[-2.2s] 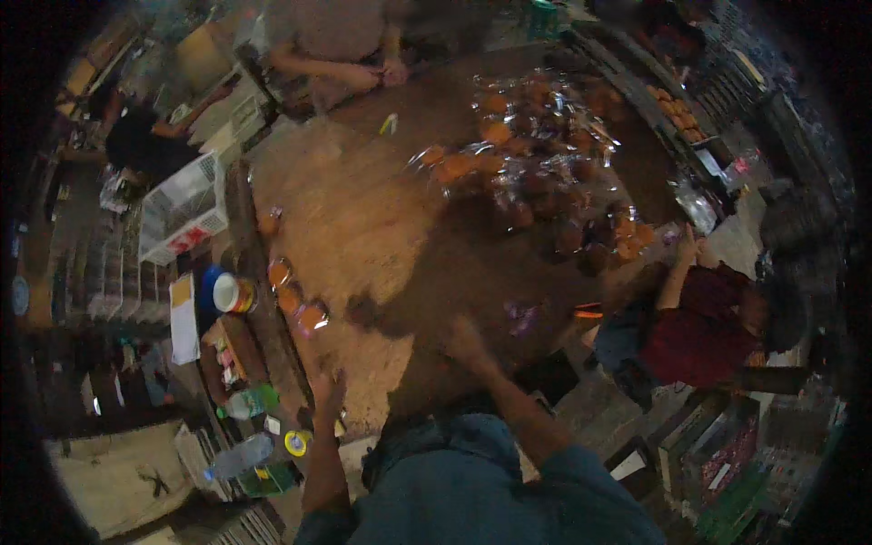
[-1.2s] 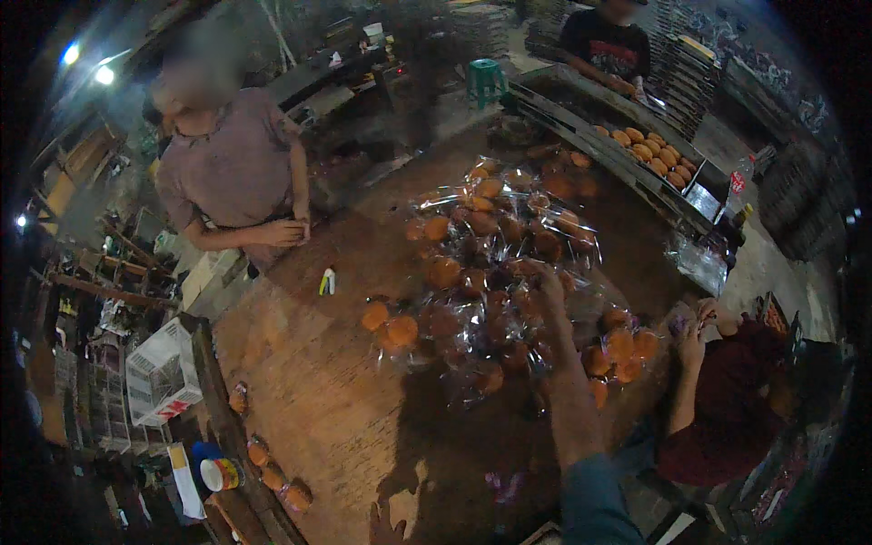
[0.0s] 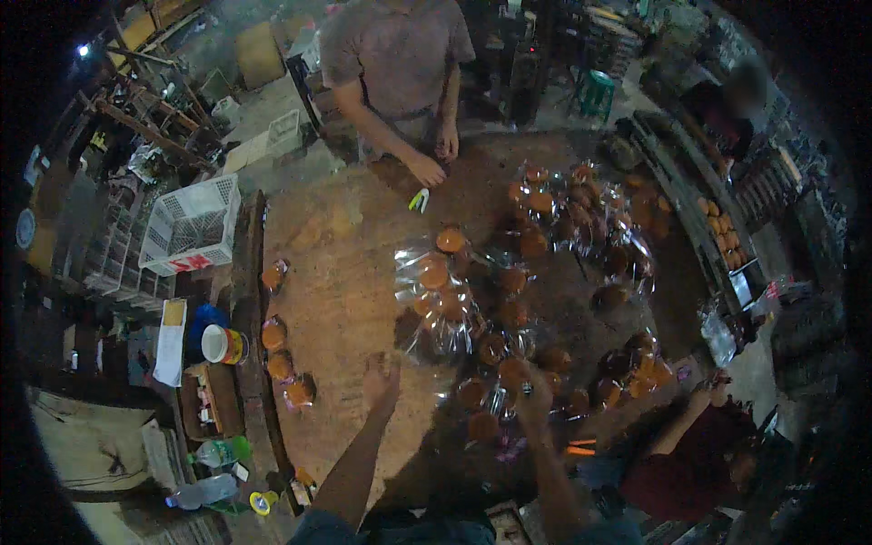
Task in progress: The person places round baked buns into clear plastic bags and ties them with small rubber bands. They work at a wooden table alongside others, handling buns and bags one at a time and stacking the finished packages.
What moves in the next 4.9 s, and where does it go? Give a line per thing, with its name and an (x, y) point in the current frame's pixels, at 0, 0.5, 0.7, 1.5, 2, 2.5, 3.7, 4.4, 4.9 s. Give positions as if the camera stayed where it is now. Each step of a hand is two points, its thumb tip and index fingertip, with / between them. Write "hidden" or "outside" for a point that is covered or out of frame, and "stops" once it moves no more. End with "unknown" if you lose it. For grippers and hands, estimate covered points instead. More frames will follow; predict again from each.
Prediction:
small dark stapler: (526, 388) (471, 489) (472, 477) (427, 523) (406, 532) (408, 517) (408, 495) (455, 466) (479, 449)
round bun in clear bag: hidden (433, 321) (423, 332) (407, 516) (394, 512) (390, 501) (367, 466) (310, 472) (350, 474)
small pink label: hidden hidden hidden hidden hidden hidden hidden (498, 423) (468, 437)
left hand: (395, 361)/(381, 352) (445, 317)/(433, 303) (426, 350)/(417, 337) (363, 516)/(377, 517) (345, 519)/(357, 517) (374, 521)/(375, 513) (378, 494)/(381, 487) (317, 490)/(311, 479) (349, 489)/(349, 483)
right hand: (522, 374)/(528, 361) (460, 491)/(463, 480) (463, 476)/(468, 462) (400, 515)/(399, 508) (370, 529)/(379, 517) (384, 519)/(386, 501) (392, 492)/(403, 476) (492, 427)/(503, 425) (465, 446)/(469, 439)

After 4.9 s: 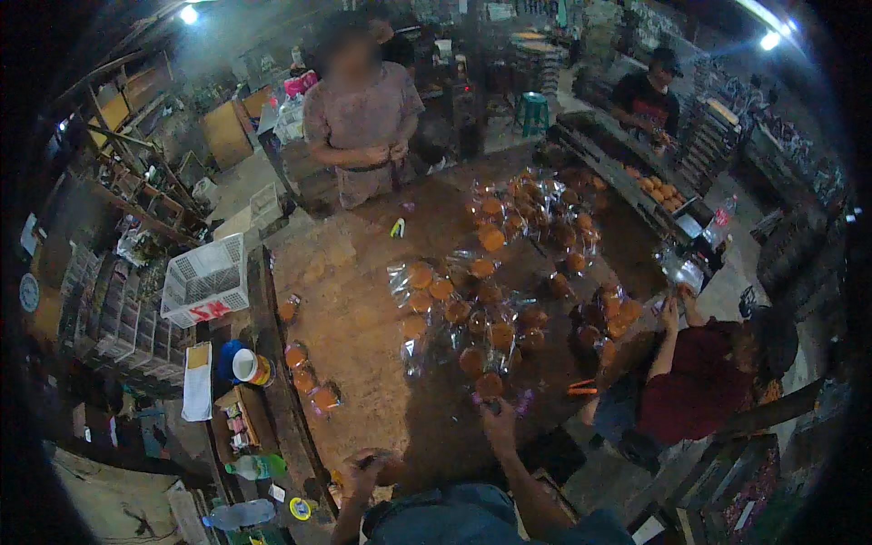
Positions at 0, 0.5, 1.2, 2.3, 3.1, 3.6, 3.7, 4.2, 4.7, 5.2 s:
small dark stapler: (490, 405) (421, 439) (442, 423) (455, 425) (369, 437) (364, 470) (367, 471) (375, 449) (391, 439) (374, 440)
round bun in clear bag: (383, 469) (402, 455) (440, 454) (323, 371) stops
small pink label: (478, 396) (394, 441) (413, 439) hidden hidden hidden hidden hidden hidden hidden
left hand: (383, 458)/(382, 454) (391, 448)/(393, 441) (408, 446)/(407, 438) (362, 415)/(367, 412) (380, 436)/(384, 434) (368, 456)/(372, 458) (369, 453)/(375, 459) (368, 436)/(378, 442) (389, 455)/(400, 429) (372, 458)/(385, 430)
right hand: (477, 403)/(480, 400) (403, 444)/(410, 436) (437, 408)/(432, 416) (439, 420)/(440, 421) (465, 424)/(466, 420) (498, 426)/(508, 431) (497, 424)/(507, 429) (496, 413)/(498, 405) (398, 445)/(398, 434) (387, 452)/(380, 439)

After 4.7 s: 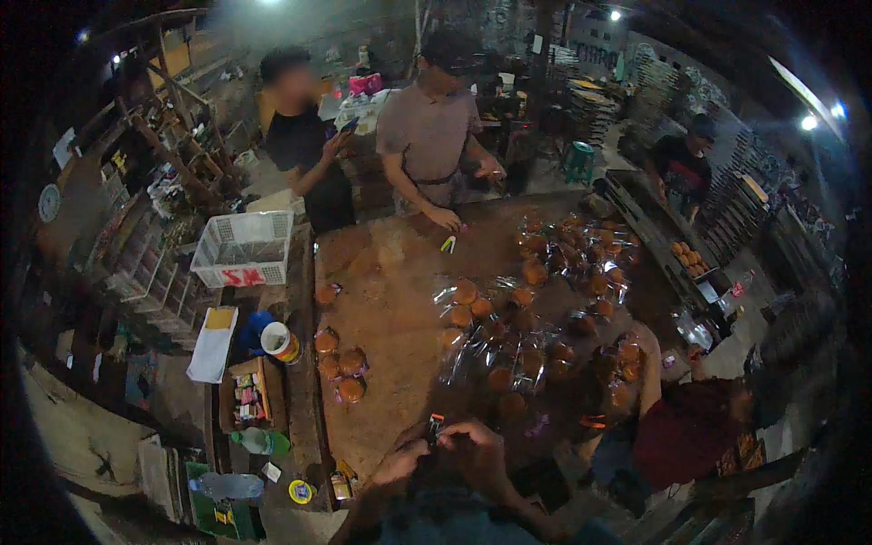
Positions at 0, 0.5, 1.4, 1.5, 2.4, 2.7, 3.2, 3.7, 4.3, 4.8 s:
small dark stapler: (435, 432) (419, 431) (432, 451) (419, 448) (517, 404) (538, 397) (519, 405) (480, 421) (485, 411) (451, 431)
round bun in clear bag: hidden hidden (536, 394) (536, 394) (536, 394) (536, 394) (496, 407) (445, 440) (453, 437) (439, 447)
left hand: (430, 447)/(441, 425) (415, 447)/(429, 423) (424, 427)/(442, 424) (427, 433)/(438, 428) (392, 429)/(389, 419) (381, 435)/(377, 420) (431, 431)/(425, 413) (439, 426)/(439, 417) (440, 425)/(448, 425) (427, 426)/(433, 428)
right hand: (442, 439)/(443, 428) (429, 444)/(426, 430) (458, 418)/(462, 402) (462, 411)/(468, 397) (510, 394)/(504, 401) (533, 388)/(536, 399) (483, 399)/(480, 409) (460, 413)/(462, 408) (460, 409)/(469, 404) (431, 439)/(436, 416)

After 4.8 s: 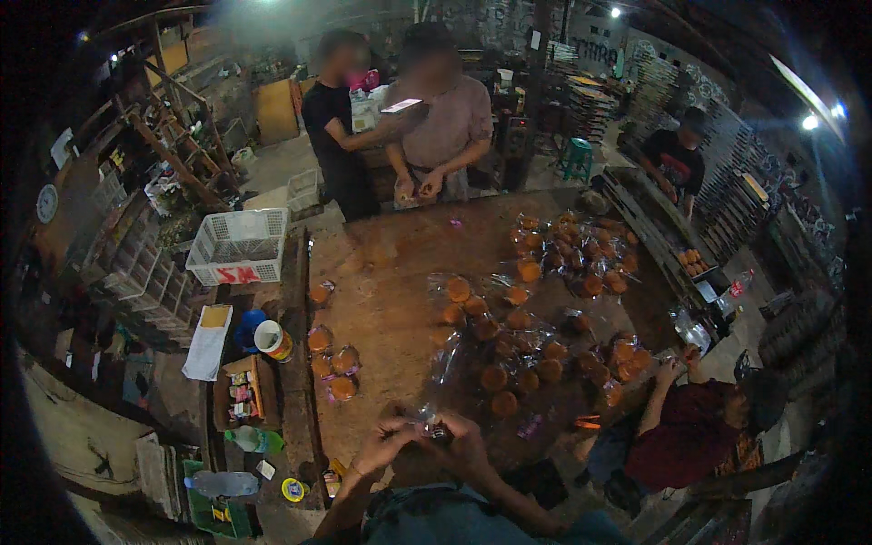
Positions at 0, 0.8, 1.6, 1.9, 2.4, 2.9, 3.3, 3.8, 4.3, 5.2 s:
small dark stapler: (440, 432) (478, 421) (484, 406) (488, 410) (490, 405) (483, 417) (460, 426) (461, 416) (453, 421) (451, 427)
round bun in clear bag: (420, 452) (419, 434) (411, 440) (426, 434) (417, 443) (412, 437) (415, 440) (421, 423) (410, 436) (420, 437)
left hand: (416, 426)/(422, 428) (410, 415)/(423, 419) (415, 422)/(419, 415) (410, 417)/(425, 418) (413, 414)/(427, 411) (412, 409)/(428, 411) (425, 436)/(428, 417) (432, 416)/(428, 413) (426, 424)/(425, 414) (426, 423)/(424, 414)
right hand: (419, 440)/(425, 417) (448, 401)/(459, 393) (457, 411)/(463, 402) (463, 405)/(470, 401) (466, 398)/(464, 404) (454, 411)/(468, 401) (436, 431)/(442, 413) (443, 420)/(448, 401) (435, 420)/(436, 418) (435, 425)/(436, 413)

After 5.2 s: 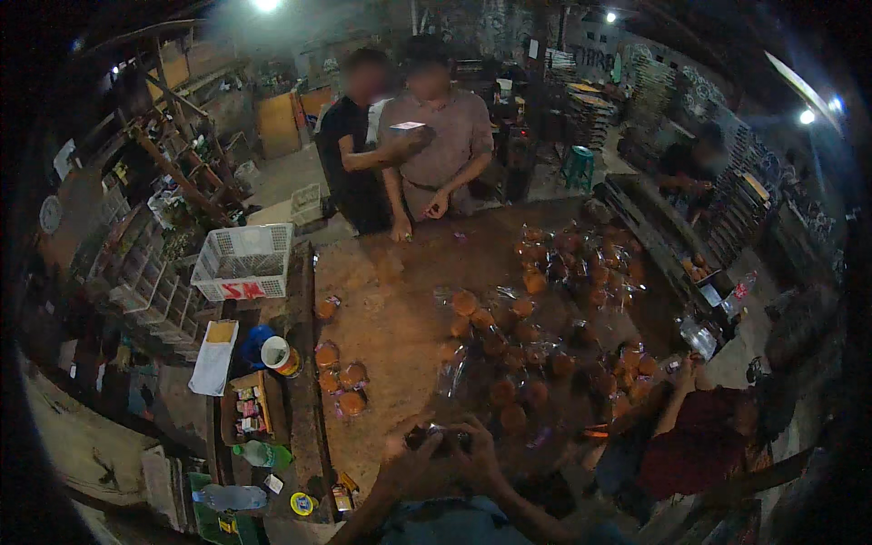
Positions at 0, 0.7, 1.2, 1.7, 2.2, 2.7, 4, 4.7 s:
small dark stapler: (461, 440) hidden hidden hidden (541, 413) (466, 437) (502, 423) hidden
round bun in clear bag: (431, 452) (389, 457) (383, 464) (401, 467) (427, 442) (446, 449) (457, 455) (379, 358)
small pink label: hidden hidden (533, 440) (540, 437) (522, 407) (434, 438) (454, 436) (381, 345)
left hand: (436, 438)/(433, 428) (400, 442)/(398, 437) (398, 443)/(400, 442) (408, 455)/(413, 450) (422, 433)/(423, 424) (429, 441)/(424, 427) (438, 437)/(445, 426) (401, 436)/(401, 426)
right hand: (444, 439)/(445, 427) (531, 450)/(537, 448) (524, 448)/(533, 440) (533, 434)/(538, 432) (525, 409)/(525, 404) (440, 438)/(438, 428) (492, 399)/(482, 406) (455, 412)/(451, 402)

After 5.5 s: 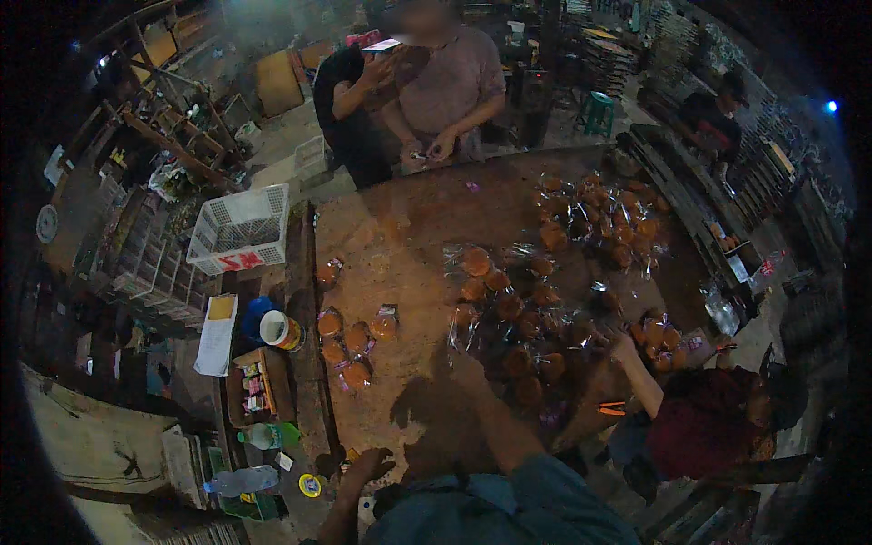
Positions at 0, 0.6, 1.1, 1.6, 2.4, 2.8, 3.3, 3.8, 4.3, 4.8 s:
small dark stapler: hidden (463, 412) (434, 450) (454, 432) (465, 433) (460, 430) (464, 421) (474, 413) hidden hidden
round bun in clear bag: (462, 327) (424, 425) (416, 453) (430, 457) (432, 463) (431, 462) (429, 455) (411, 442) (391, 445) (401, 446)
left hand: (394, 463)/(390, 452) (412, 425)/(417, 413) (409, 435)/(418, 430) (415, 431)/(414, 425) (424, 441)/(427, 431) (423, 436)/(422, 424) (429, 436)/(428, 425) (399, 428)/(395, 421) (367, 430)/(364, 425) (379, 433)/(380, 428)
right hand: (448, 363)/(446, 351) (447, 394)/(437, 386) (417, 439)/(428, 426) (430, 437)/(429, 424) (442, 435)/(445, 432) (438, 430)/(437, 422) (438, 424)/(440, 418) (460, 414)/(461, 403) (543, 416)/(553, 411) (540, 415)/(549, 410)

